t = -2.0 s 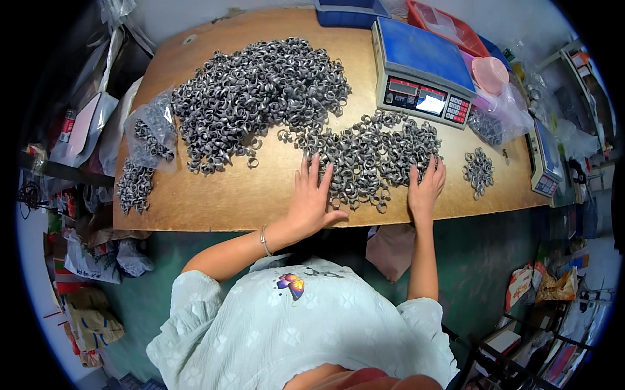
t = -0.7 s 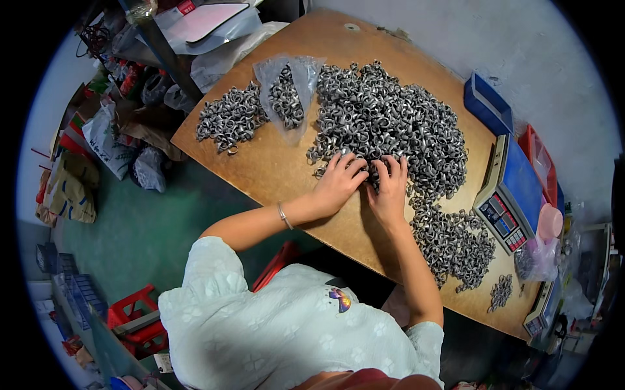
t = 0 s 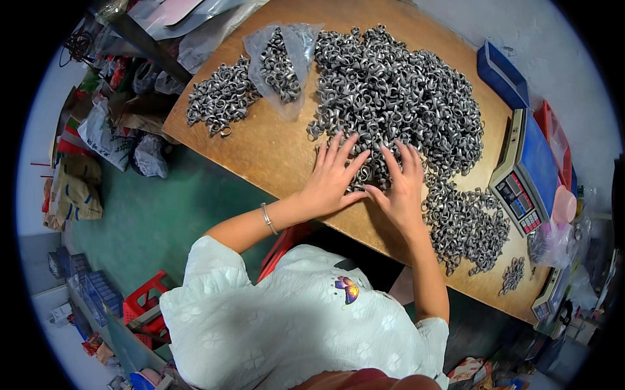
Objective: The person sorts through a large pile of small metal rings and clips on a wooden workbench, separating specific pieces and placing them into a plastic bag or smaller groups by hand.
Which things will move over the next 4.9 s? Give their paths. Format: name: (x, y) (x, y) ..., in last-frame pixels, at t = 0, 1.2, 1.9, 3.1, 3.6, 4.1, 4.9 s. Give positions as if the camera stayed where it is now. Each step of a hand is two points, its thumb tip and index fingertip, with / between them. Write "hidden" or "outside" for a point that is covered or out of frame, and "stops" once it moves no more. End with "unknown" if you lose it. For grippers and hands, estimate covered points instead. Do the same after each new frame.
left hand: (358, 193)/(368, 159) (340, 171)/(345, 159) (377, 186)/(379, 178) (376, 186)/(382, 177) (377, 194)/(381, 185) (376, 193)/(382, 178) (376, 203)/(378, 195)
right hand: (374, 184)/(384, 152) (408, 161)/(408, 156) (394, 176)/(396, 180) (396, 181)/(394, 180) (397, 187)/(393, 187) (395, 190)/(393, 191) (389, 198)/(390, 195)

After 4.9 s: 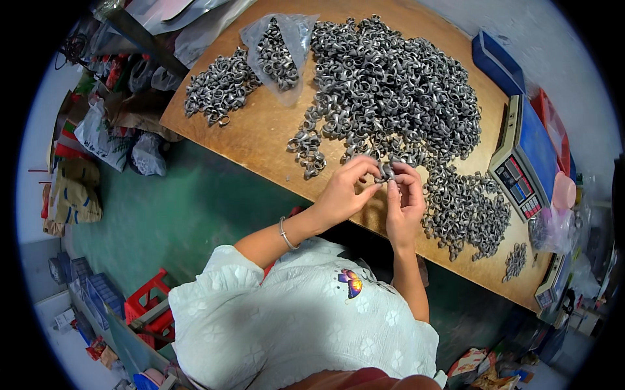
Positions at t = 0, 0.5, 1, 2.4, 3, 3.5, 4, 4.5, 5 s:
silver metal ring: hidden hidden hidden (354, 146) (365, 165) (363, 177) (364, 185) (371, 196) (352, 186)
silver metal ring: hidden hidden hidden hidden (386, 168) (374, 184) (375, 189) (383, 195) (381, 207)
left hand: (376, 186)/(378, 178) (363, 188)/(363, 181) (337, 151)/(338, 145) (353, 151)/(354, 135) (355, 168)/(360, 156) (356, 172)/(361, 167) (356, 182)/(362, 176) (364, 201)/(365, 196) (354, 191)/(348, 189)
right hand: (390, 181)/(391, 179) (392, 183)/(396, 176) (396, 163)/(403, 158) (378, 163)/(383, 151) (381, 169)/(380, 155) (358, 187)/(364, 174) (368, 189)/(365, 181) (377, 194)/(374, 189) (380, 206)/(379, 204)

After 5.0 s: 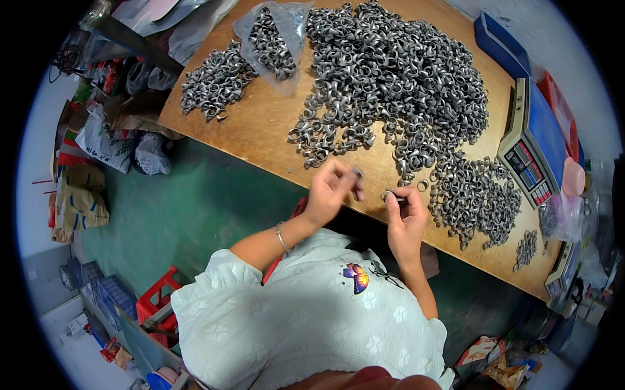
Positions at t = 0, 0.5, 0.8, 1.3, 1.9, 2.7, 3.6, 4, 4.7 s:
silver metal ring: (357, 175) (368, 158) (374, 160) hidden hidden hidden hidden hidden hidden
silver metal ring: (389, 196) (423, 185) (426, 187) (518, 244) hidden hidden hidden hidden hidden
left hand: (360, 180)/(353, 178) (367, 170)/(368, 161) (368, 180)/(370, 170) (368, 179)/(373, 167) (406, 187)/(427, 150) (384, 177)/(391, 163) (359, 171)/(363, 160) (402, 178)/(408, 149) (402, 173)/(403, 163)
right hand: (387, 195)/(387, 193) (422, 187)/(430, 182) (421, 186)/(429, 185) (523, 242)/(525, 237) (504, 204)/(510, 199) (404, 189)/(407, 177) (429, 151)/(431, 149) (433, 160)/(427, 157) (423, 171)/(418, 164)

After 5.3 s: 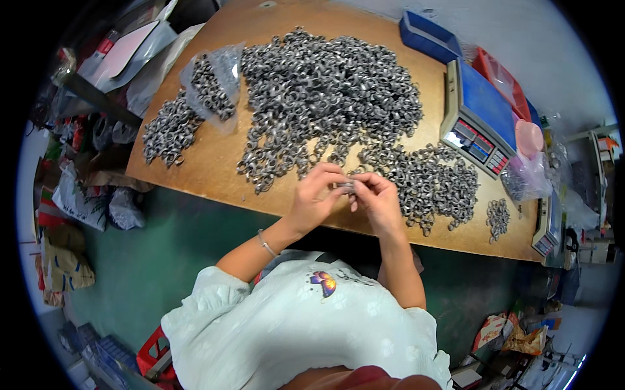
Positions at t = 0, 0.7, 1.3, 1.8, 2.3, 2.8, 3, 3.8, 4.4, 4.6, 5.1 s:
small bunch of metal rings: hidden hidden hidden hidden hidden hidden hidden hidden (313, 176) (316, 179) (319, 192)
silver metal ring: hidden hidden (344, 188) (344, 190) (349, 199) (339, 213) (336, 225) (328, 234) hidden hidden hidden
left hand: (344, 187)/(345, 180) (324, 167)/(328, 167) (342, 199)/(343, 180) (338, 199)/(339, 190) (338, 208)/(341, 205) (333, 220)/(333, 219) (330, 231)/(329, 230) (318, 233)/(318, 235) (304, 194)/(298, 173) (312, 199)/(312, 173) (323, 213)/(318, 175)
right hand: (353, 183)/(347, 180) (375, 179)/(371, 173) (353, 182)/(347, 177) (350, 189)/(347, 183) (352, 190)/(348, 187) (343, 203)/(337, 205) (340, 215)/(332, 218) (332, 220)/(326, 226) (341, 188)/(352, 177) (329, 194)/(334, 185) (326, 182)/(328, 173)

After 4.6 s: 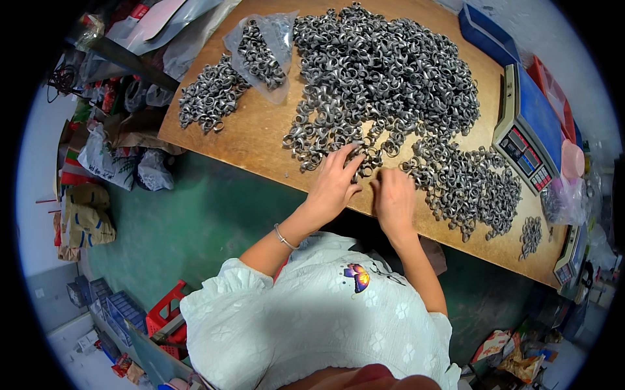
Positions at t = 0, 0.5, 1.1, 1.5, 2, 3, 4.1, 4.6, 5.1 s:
small bunch of metal rings: (365, 164) (367, 179) (366, 180) (361, 176) (342, 165) stops
silver metal ring: hidden hidden hidden hidden hidden (389, 167) (391, 193) (389, 192) hidden
left hand: (359, 185)/(363, 158) (367, 200)/(369, 161) (368, 203)/(362, 156) (327, 170)/(319, 132) (335, 139)/(330, 103) (384, 176)/(384, 161) (385, 193)/(384, 190) (382, 191)/(383, 189) (344, 164)/(349, 161)
right hand: (375, 182)/(382, 173) (375, 169)/(379, 159) (387, 171)/(385, 161) (355, 189)/(371, 155) (330, 178)/(346, 151) (399, 160)/(394, 172) (396, 178)/(394, 191) (373, 198)/(367, 211) (514, 218)/(511, 216)

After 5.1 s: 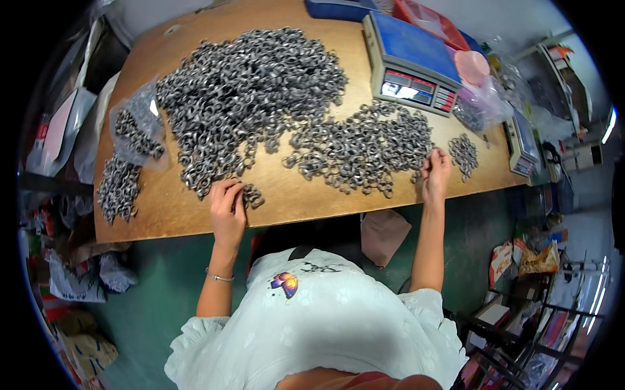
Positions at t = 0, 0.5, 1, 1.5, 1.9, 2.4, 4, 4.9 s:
small bunch of metal rings: (251, 196) (249, 192) (248, 192) (245, 196) (237, 209) (183, 204) (151, 186) (151, 186)
left hand: (240, 191)/(241, 186) (249, 198)/(231, 182) (239, 210)/(226, 192) (249, 228)/(274, 224) (245, 217)/(270, 213) (191, 245)/(186, 239) (216, 183)/(211, 160) (213, 180)/(210, 167)
right hand: (435, 150)/(431, 150) (450, 148)/(455, 144) (258, 219)/(246, 178) (237, 214)/(226, 191) (230, 220)/(223, 210) (174, 215)/(168, 207) (227, 171)/(215, 150) (232, 173)/(221, 158)

